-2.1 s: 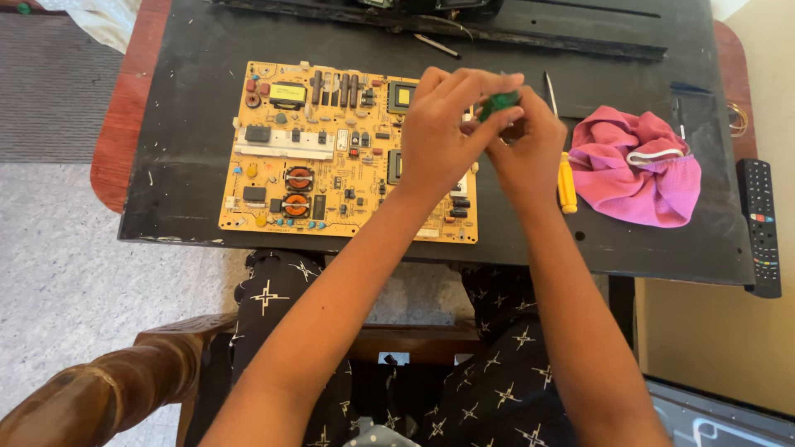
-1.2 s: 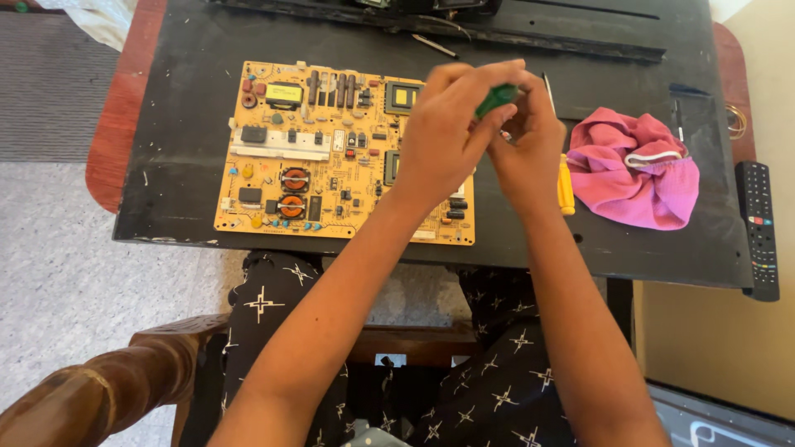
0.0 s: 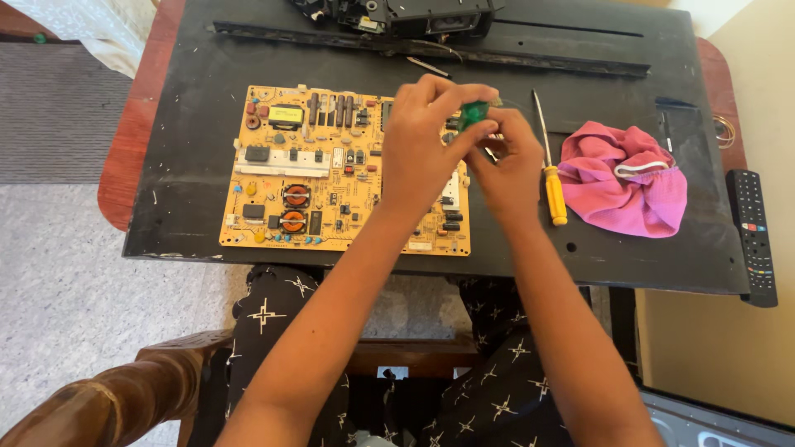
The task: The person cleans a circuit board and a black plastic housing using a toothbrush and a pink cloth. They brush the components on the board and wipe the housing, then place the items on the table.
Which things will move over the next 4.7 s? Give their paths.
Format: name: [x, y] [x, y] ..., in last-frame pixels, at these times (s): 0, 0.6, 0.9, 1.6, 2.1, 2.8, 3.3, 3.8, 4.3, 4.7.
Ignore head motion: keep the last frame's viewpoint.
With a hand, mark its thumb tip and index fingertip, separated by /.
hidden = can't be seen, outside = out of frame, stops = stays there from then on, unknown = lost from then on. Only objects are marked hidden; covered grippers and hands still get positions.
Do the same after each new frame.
green-handled screwdriver: [472, 117] [482, 123] [479, 126] [467, 115] [487, 118] [478, 116] [444, 130] [388, 109] [404, 113] [403, 111]
left hand: [488, 128]/[485, 93] [493, 120]/[512, 89] [501, 137]/[493, 106] [487, 123]/[484, 91] [494, 132]/[490, 95] [491, 130]/[483, 96] [454, 107]/[470, 81] [326, 87]/[328, 85] [340, 86]/[342, 82] [341, 84]/[341, 81]
right hand: [465, 139]/[477, 113] [468, 140]/[482, 109] [459, 149]/[466, 123] [461, 151]/[474, 116] [470, 139]/[482, 110] [468, 144]/[472, 118] [482, 136]/[468, 115] [447, 177]/[450, 170] [446, 177]/[458, 167] [452, 167]/[451, 166]

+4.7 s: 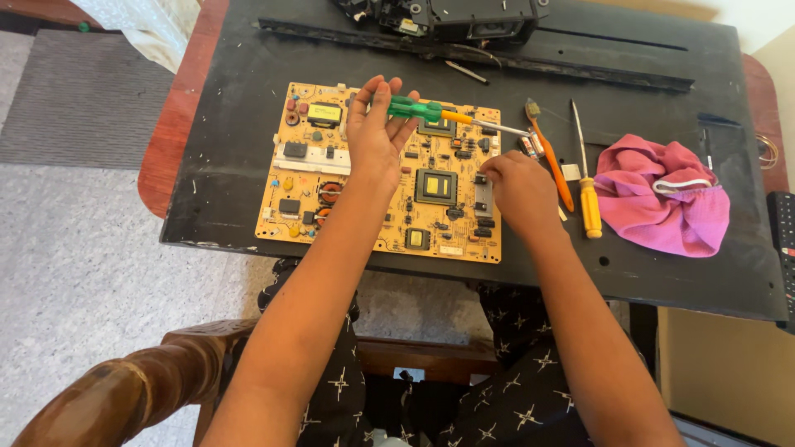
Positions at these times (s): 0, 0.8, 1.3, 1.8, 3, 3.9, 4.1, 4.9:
green-handled screwdriver: [442, 114] [441, 114] [441, 113] [440, 113] [438, 113] [438, 115] [437, 115] [476, 146]
left hand: [383, 85]/[382, 82] [380, 86]/[379, 82] [382, 85]/[380, 81] [382, 86]/[379, 82] [380, 86]/[378, 83] [380, 88]/[378, 84] [379, 88]/[377, 84] [464, 94]/[459, 80]
right hand: [486, 173]/[485, 171] [489, 177]/[486, 177] [496, 169]/[492, 165] [486, 180]/[496, 179] [504, 164]/[500, 160] [528, 139]/[519, 137] [569, 141]/[567, 138] [507, 171]/[504, 150]

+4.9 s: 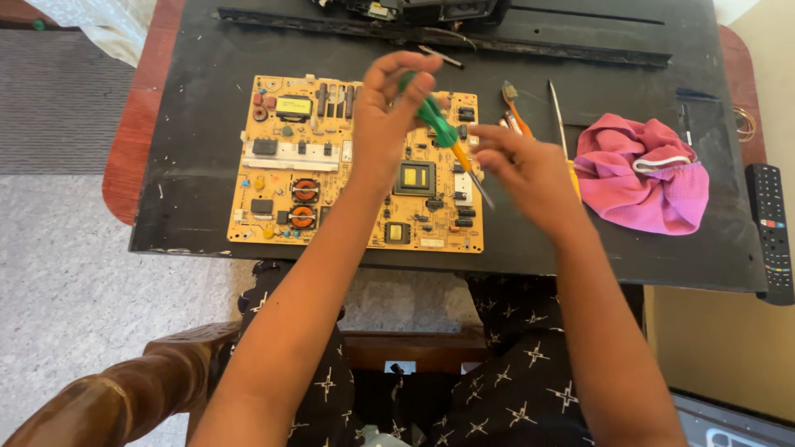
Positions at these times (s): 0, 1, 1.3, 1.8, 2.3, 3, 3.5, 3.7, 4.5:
green-handled screwdriver: [445, 133] [489, 131] [490, 132] [502, 139] [505, 153] [541, 143] [514, 140] [503, 130] [491, 149]
left hand: [427, 78]/[423, 63] [484, 141]/[478, 111] [486, 144]/[480, 117] [501, 146]/[526, 96] [525, 170]/[526, 123] [539, 167]/[557, 155] [514, 159]/[549, 136] [507, 146]/[543, 124] [515, 146]/[519, 116]
right hand: [479, 157]/[476, 135] [481, 159]/[486, 123] [479, 161]/[485, 125] [476, 178]/[492, 171] [492, 170]/[502, 161] [512, 163]/[520, 149] [488, 174]/[493, 109] [474, 158]/[482, 122] [471, 163]/[483, 131]

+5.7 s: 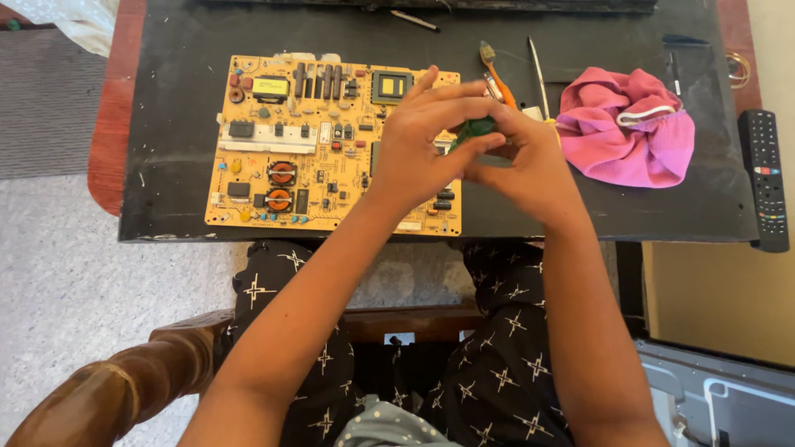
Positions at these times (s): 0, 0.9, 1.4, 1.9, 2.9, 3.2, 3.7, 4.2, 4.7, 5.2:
green-handled screwdriver: [473, 130] [354, 131] [346, 127] [350, 126] [353, 126] [353, 127] [412, 116] [434, 139] stops
orange toothbrush: [504, 92] [504, 92] [504, 92] [505, 76] [470, 158] [474, 150] [462, 141] [482, 150] [472, 169] [530, 101]
left hand: [496, 140]/[495, 104] [335, 56]/[353, 52] [339, 57]/[345, 47] [345, 61]/[352, 52] [352, 58]/[360, 47] [356, 60]/[362, 51] [418, 143]/[417, 102] [425, 171]/[433, 131] [430, 176]/[435, 132] [429, 179]/[435, 134]
right hand: [467, 167]/[469, 125] [552, 149]/[570, 131] [528, 123]/[537, 105] [577, 106]/[564, 90] [546, 172]/[520, 159] [553, 172]/[538, 169] [526, 161]/[516, 145] [528, 167]/[518, 156] [530, 182]/[520, 176] [579, 119]/[573, 103]

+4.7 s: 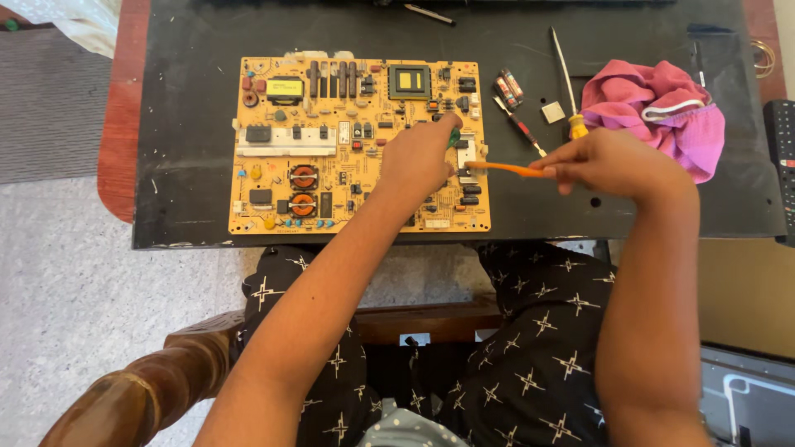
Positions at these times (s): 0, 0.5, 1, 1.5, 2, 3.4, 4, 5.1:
green-handled screwdriver: [453, 137] [454, 139] [457, 138] [447, 132] [431, 118] [494, 77] [484, 83] [480, 89]
orange toothbrush: [517, 170] [576, 97] [530, 69] [531, 91] stops
small dark screw: [542, 101] [542, 101] [514, 113] [485, 126] [457, 139] hidden hidden hidden
left hand: [450, 172]/[455, 127] [449, 176]/[455, 129] [448, 169]/[456, 126] [449, 172]/[454, 119] [432, 157]/[438, 106] [468, 121]/[480, 86] [472, 120]/[471, 95] [467, 105]/[475, 48]
right hand: [553, 175]/[541, 170] [603, 108]/[597, 92] [530, 111]/[526, 103] [520, 96]/[522, 95] [466, 142]/[467, 133] [479, 100]/[485, 96] [472, 107]/[472, 95] [467, 118]/[468, 84]

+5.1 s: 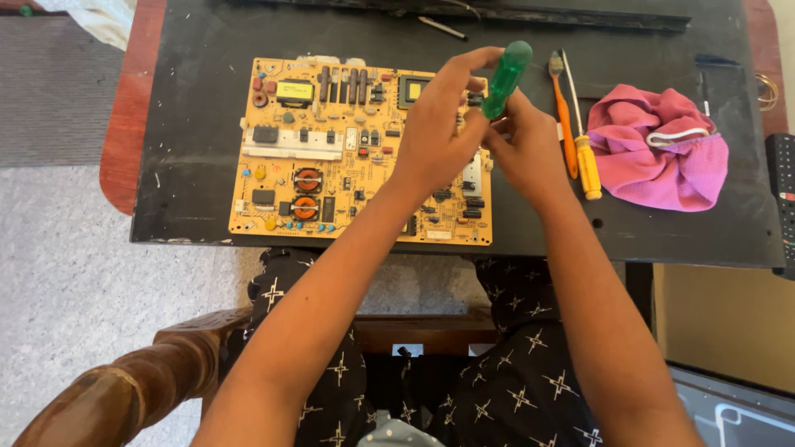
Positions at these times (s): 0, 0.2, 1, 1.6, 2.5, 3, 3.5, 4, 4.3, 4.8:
green-handled screwdriver: [497, 99] [496, 98] [509, 101] [513, 89] [516, 82] [491, 83] [491, 91] [491, 85] [497, 98] [499, 93]
left hand: [483, 114]/[496, 59] [519, 106]/[503, 56] [531, 105]/[525, 68] [520, 103]/[520, 52] [534, 96]/[533, 39] [505, 79]/[516, 31] [524, 93]/[522, 51] [510, 77]/[505, 60] [507, 77]/[519, 52] [510, 85]/[522, 54]
right hand: [480, 127]/[484, 94] [478, 129]/[490, 86] [491, 135]/[494, 123] [489, 124]/[492, 113] [478, 134]/[496, 91] [480, 125]/[492, 78] [472, 124]/[491, 100] [484, 115]/[495, 97] [475, 121]/[498, 79] [488, 119]/[512, 67]

